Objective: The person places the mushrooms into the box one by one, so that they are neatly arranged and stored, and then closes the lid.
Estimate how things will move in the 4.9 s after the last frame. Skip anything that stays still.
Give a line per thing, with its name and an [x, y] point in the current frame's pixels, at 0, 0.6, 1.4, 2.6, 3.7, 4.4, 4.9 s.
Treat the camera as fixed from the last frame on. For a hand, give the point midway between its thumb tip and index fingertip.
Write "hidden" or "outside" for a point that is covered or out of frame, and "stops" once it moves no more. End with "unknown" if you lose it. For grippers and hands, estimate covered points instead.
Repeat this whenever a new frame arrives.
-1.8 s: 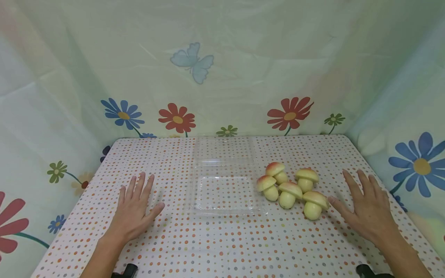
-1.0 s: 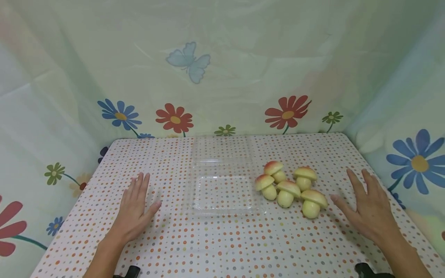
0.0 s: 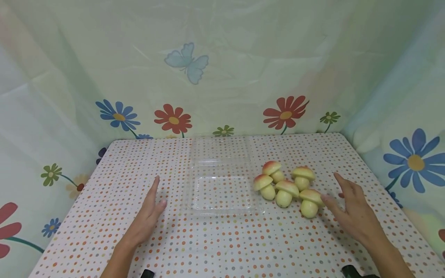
yellow toy mushroom with red cap: [311, 202] [311, 202] [311, 202] [316, 202] [315, 188] [298, 177] [285, 173]
left hand: [171, 187] [181, 188] [196, 191] [201, 194] stops
right hand: [338, 184] [332, 186] [320, 193] [328, 192] [328, 181] [310, 170] [296, 166]

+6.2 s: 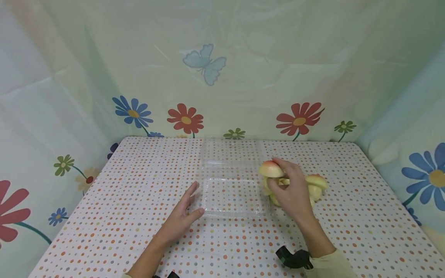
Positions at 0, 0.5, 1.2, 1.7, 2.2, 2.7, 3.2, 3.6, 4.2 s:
yellow toy mushroom with red cap: [270, 173] [259, 172] [247, 172] [240, 170] [235, 170] [228, 172] [221, 174] [218, 176] [213, 179]
right hand: [282, 169] [270, 168] [257, 168] [250, 167] [244, 167] [236, 169] [229, 171] [225, 173] [223, 177]

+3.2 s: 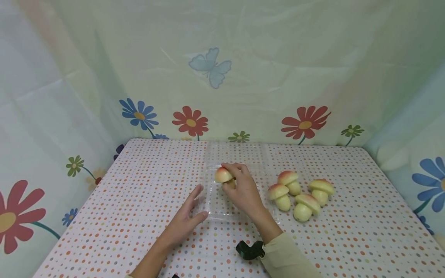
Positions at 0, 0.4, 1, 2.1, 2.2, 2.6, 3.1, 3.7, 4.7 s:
yellow toy mushroom with red cap: [225, 177] [222, 179] [217, 182] [213, 183] [213, 183] [213, 183] [215, 183] stops
right hand: [233, 174] [229, 175] [227, 179] [224, 182] [224, 181] [223, 181] [224, 179] [230, 173] [242, 165]

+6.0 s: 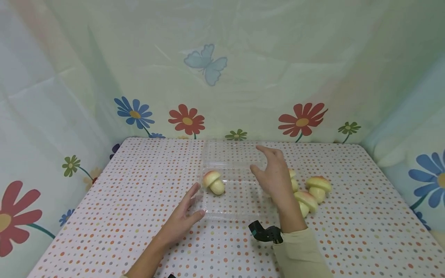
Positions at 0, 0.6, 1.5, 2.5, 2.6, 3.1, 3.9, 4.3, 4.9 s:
yellow toy mushroom with red cap: [293, 180] [293, 180] [293, 180] [285, 176] [285, 176] [286, 174] [287, 167] [286, 166] [280, 163]
right hand: [265, 156] [276, 159] [293, 165] [295, 172] [295, 172] [297, 171] [300, 162] [299, 160] [291, 157]

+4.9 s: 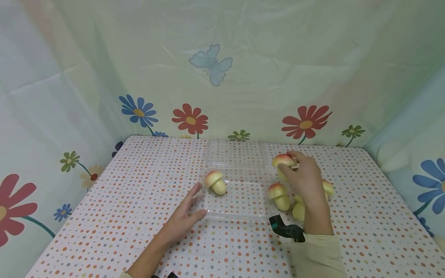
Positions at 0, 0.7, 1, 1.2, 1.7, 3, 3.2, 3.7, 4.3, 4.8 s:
yellow toy mushroom with red cap: [283, 164] [272, 164] [266, 165] [263, 165] [252, 168] [236, 177] [235, 179] stops
right hand: [294, 159] [281, 158] [276, 159] [273, 160] [261, 163] [244, 173] stops

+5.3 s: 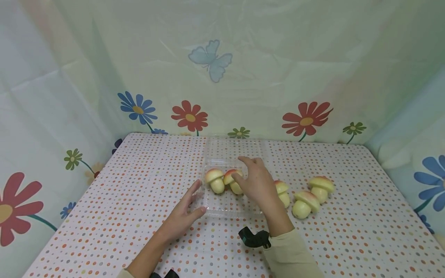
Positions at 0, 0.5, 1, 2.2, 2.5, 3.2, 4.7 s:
yellow toy mushroom with red cap: [282, 194] [282, 194] [282, 194] [282, 194] [282, 194] [279, 194] [285, 185]
right hand: [246, 166] [254, 162] [267, 159] [285, 168] [285, 177] [288, 188] [291, 178]

